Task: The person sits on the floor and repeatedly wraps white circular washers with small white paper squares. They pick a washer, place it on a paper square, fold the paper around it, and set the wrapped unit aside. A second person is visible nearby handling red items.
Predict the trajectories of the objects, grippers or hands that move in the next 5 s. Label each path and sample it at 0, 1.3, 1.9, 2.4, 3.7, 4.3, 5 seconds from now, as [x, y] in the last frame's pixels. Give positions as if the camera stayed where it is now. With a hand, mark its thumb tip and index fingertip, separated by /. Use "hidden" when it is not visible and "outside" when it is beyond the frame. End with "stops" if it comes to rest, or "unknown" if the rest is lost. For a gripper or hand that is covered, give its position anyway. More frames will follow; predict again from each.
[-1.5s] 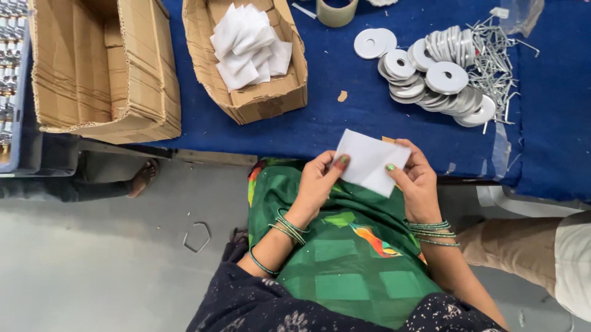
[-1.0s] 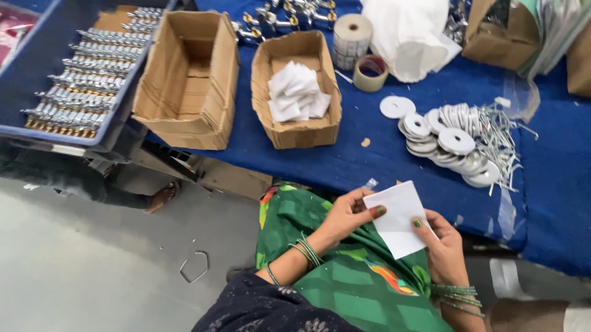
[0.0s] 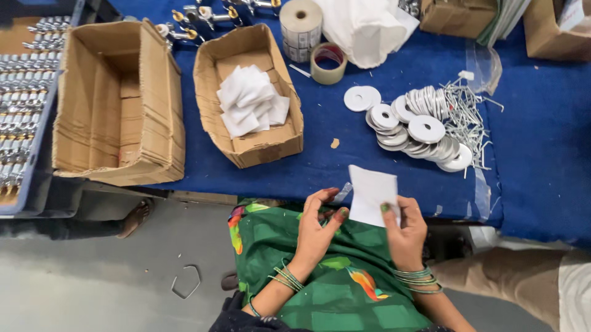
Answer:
white paper pouch: [373, 196] [352, 237] [355, 245] [353, 252] [355, 221] [362, 233] [364, 234]
white circular washer: [426, 128] [448, 138] [379, 202] [353, 214] hidden hidden hidden
left hand: [345, 213]/[335, 192] [347, 233]/[348, 233] [363, 238]/[360, 228] [351, 225]/[355, 226] [354, 226]/[350, 207] [354, 244]/[348, 233] [357, 246]/[355, 235]
right hand: [383, 210]/[387, 199] [458, 140]/[462, 133] [395, 198]/[393, 190] [364, 216]/[358, 202] [375, 229]/[375, 220] [484, 139]/[491, 131] [495, 134]/[498, 130]

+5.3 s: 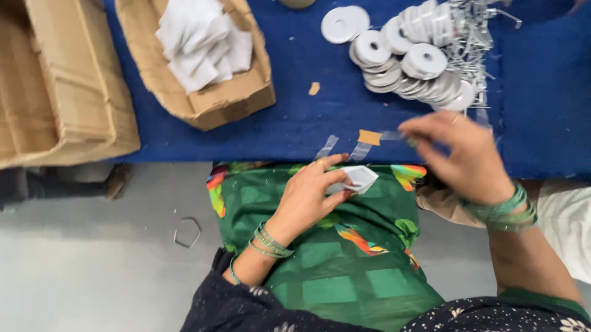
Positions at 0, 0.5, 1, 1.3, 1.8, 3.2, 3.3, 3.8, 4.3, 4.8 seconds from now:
white paper pouch: [356, 180] [350, 176] [349, 175] [350, 170] [342, 175] [340, 218] [339, 218] [336, 223] [191, 20] [194, 49]
small L-shaped metal key: [392, 135] [359, 165] hidden hidden hidden hidden hidden hidden hidden hidden
left hand: [347, 197]/[346, 184] [344, 193]/[339, 181] [344, 193]/[342, 179] [346, 188]/[344, 175] [340, 192]/[335, 169] [334, 229]/[330, 214] [335, 230]/[329, 218] [328, 217]/[322, 207] [203, 67]/[185, 47] [228, 95]/[226, 86]
right hand: [421, 142]/[412, 126] [380, 170]/[359, 154] [381, 171]/[367, 159] [372, 185]/[380, 179] [358, 189]/[365, 181] [356, 219]/[353, 209] [353, 219]/[351, 209] [350, 213]/[351, 203] [379, 170]/[377, 163] [381, 61]/[378, 53]

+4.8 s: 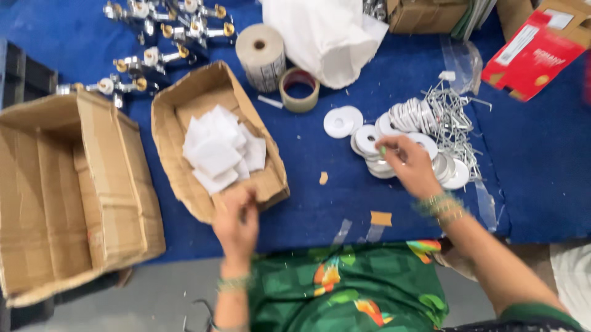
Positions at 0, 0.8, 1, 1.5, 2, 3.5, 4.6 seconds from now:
white paper pouch: [373, 33] [383, 27] [407, 47] [346, 208] [320, 201] hidden hidden
left hand: [252, 199]/[251, 193] [309, 219]/[305, 216] [309, 218]/[305, 216] [345, 217]/[343, 208] [316, 209]/[323, 200] [316, 212]/[319, 208] [305, 205]/[308, 198]
right hand: [386, 152]/[381, 145] [399, 16]/[407, 12] [432, 49]/[437, 41] [368, 190]/[366, 181] [380, 190]/[373, 185] [310, 14]/outside [345, 81]/[347, 72]

